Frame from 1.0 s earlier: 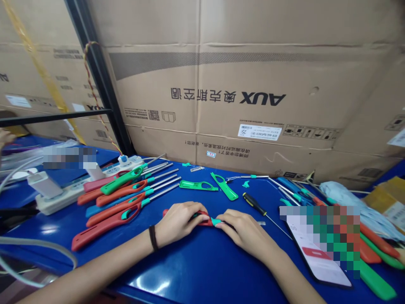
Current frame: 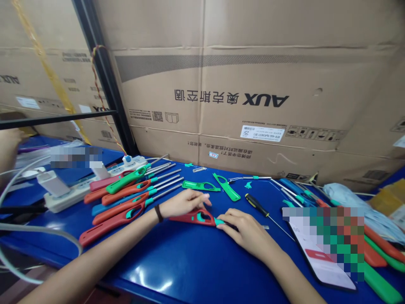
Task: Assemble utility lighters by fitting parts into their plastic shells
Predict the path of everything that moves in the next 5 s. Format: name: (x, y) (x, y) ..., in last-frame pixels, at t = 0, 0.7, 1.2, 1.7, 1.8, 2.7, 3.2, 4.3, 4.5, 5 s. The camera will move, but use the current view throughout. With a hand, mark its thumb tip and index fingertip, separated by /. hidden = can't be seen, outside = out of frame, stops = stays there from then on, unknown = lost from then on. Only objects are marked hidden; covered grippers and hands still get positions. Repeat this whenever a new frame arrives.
red utility lighter: (202, 218) (213, 211) (216, 230) (212, 235) stops
black and yellow screwdriver: (258, 205) (258, 205) (258, 205) (258, 205) (253, 201) (248, 192) (316, 192) (294, 192) (292, 193) (284, 192)
green lighter shell half: (201, 186) (201, 186) (201, 186) (201, 186) (201, 186) (201, 186) (201, 186) (201, 186) (190, 192) (201, 190)
left hand: (211, 197)/(211, 207) (191, 178)/(193, 190) (179, 169)/(179, 177) (175, 172)/(173, 174) (175, 184)/(170, 175) (149, 176)/(155, 166) (163, 180)/(171, 172) (224, 189)/(221, 191) (226, 188)/(224, 190) (188, 216)/(188, 219)
right hand: (220, 225)/(216, 222) (226, 223)/(228, 220) (231, 210)/(229, 218) (240, 203)/(241, 200) (247, 207)/(250, 196) (248, 193)/(248, 181) (305, 185)/(309, 187) (271, 186)/(275, 188) (270, 186)/(274, 187) (267, 188)/(269, 188)

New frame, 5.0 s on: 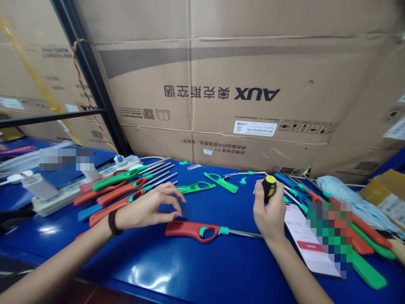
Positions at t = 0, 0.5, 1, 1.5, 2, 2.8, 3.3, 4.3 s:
red utility lighter: (206, 232) (206, 232) (206, 233) (204, 233) (239, 230) (237, 232) (228, 229) (225, 228)
black and yellow screwdriver: (268, 188) (260, 190) (260, 190) (258, 191) (249, 183) (242, 189) (221, 188) (218, 188)
left hand: (180, 215)/(181, 218) (169, 225)/(171, 230) (169, 224)/(178, 222) (168, 234)/(177, 223) (209, 222)/(214, 212) (213, 223)/(218, 217) (212, 229)/(216, 215) (211, 229)/(215, 215)
right hand: (258, 184)/(260, 184) (252, 184)/(256, 185) (251, 185)/(255, 185) (250, 185)/(253, 186) (252, 177)/(243, 174) (247, 187)/(239, 186) (221, 191)/(220, 188) (220, 191)/(219, 187)

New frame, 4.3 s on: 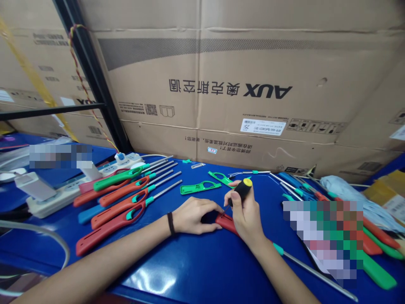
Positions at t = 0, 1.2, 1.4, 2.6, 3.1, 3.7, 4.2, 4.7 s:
red utility lighter: (233, 228) (242, 243) stops
black and yellow screwdriver: (242, 191) (234, 194) (246, 196) (236, 195) (236, 198) (234, 196) (234, 199) (239, 194)
left hand: (220, 229)/(224, 215) (223, 238)/(226, 221) stops
right hand: (232, 191)/(230, 187) (242, 186)/(231, 185) (243, 189)/(237, 184) (246, 183)/(229, 185) (234, 193)/(237, 188) (243, 185)/(228, 187) (231, 196)/(234, 189) (238, 189)/(239, 186)

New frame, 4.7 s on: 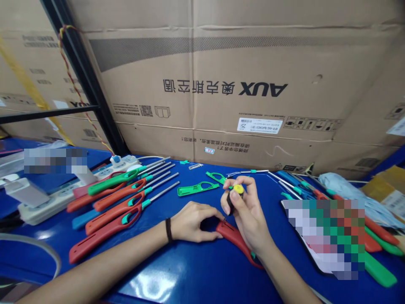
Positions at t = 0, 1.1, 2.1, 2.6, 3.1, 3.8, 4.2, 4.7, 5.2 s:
red utility lighter: (240, 243) (241, 243) (245, 269) hidden hidden (172, 191) stops
black and yellow screwdriver: hidden (236, 200) hidden (315, 202) (307, 206) (266, 203) (270, 201) (277, 197) (282, 201)
green lighter shell half: (197, 188) (197, 188) (197, 188) (197, 188) (197, 188) (215, 193) (226, 205) (229, 253) (226, 246)
green lighter shell half: (217, 178) (217, 178) (217, 178) (217, 178) (217, 178) (217, 178) (242, 197) (265, 243) (245, 229)
left hand: (221, 239)/(224, 223) (222, 237)/(224, 223) (207, 253)/(219, 235) unknown
right hand: (233, 191)/(235, 187) (227, 194)/(241, 194) (249, 181)/(271, 195) (285, 175)/(293, 188) (278, 180)/(283, 190) (245, 196)/(243, 193) (252, 196)/(251, 188) (269, 198)/(265, 184) (263, 187)/(256, 181)

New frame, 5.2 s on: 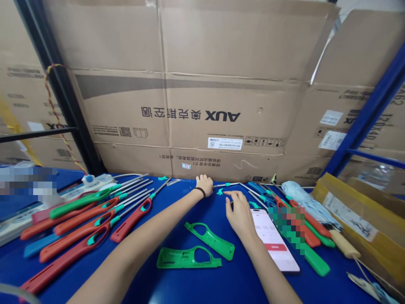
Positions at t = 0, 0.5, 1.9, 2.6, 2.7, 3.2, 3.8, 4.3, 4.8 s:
green lighter shell half: (189, 258) (189, 258) (189, 258) (181, 246) (180, 237) (178, 236) (172, 246) (169, 242) (169, 240)
metal nozzle tube with wires: (218, 191) (212, 199) (198, 214) (201, 212) (201, 214) (202, 215) (197, 229) (196, 235) (196, 233)
right hand: (229, 198)/(224, 193) (216, 204)/(215, 192) (201, 216)/(198, 213) (202, 216)/(199, 212) (202, 217)/(199, 214) (201, 218)/(199, 216) (194, 231)/(189, 232) (191, 238)/(187, 239) (192, 236)/(187, 237)

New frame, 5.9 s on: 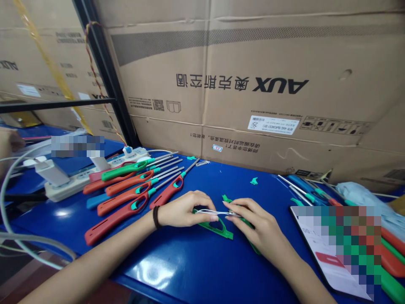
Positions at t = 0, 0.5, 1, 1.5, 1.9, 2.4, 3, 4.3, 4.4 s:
green lighter shell half: (214, 226) (214, 226) (214, 226) (214, 226) (214, 226) (214, 224) (206, 212) stops
left hand: (218, 222)/(217, 221) (223, 224)/(216, 225) (222, 219)/(214, 223) (219, 214)/(213, 218) (217, 212)/(215, 211) (210, 223)/(219, 201) (197, 219)/(199, 208) stops
right hand: (232, 217)/(224, 205) (233, 218)/(223, 212) (230, 218)/(219, 205) (228, 218)/(219, 202) (230, 217)/(225, 214) (231, 217)/(223, 213) (233, 213)/(227, 210) (239, 210)/(241, 224) (237, 212)/(241, 226)

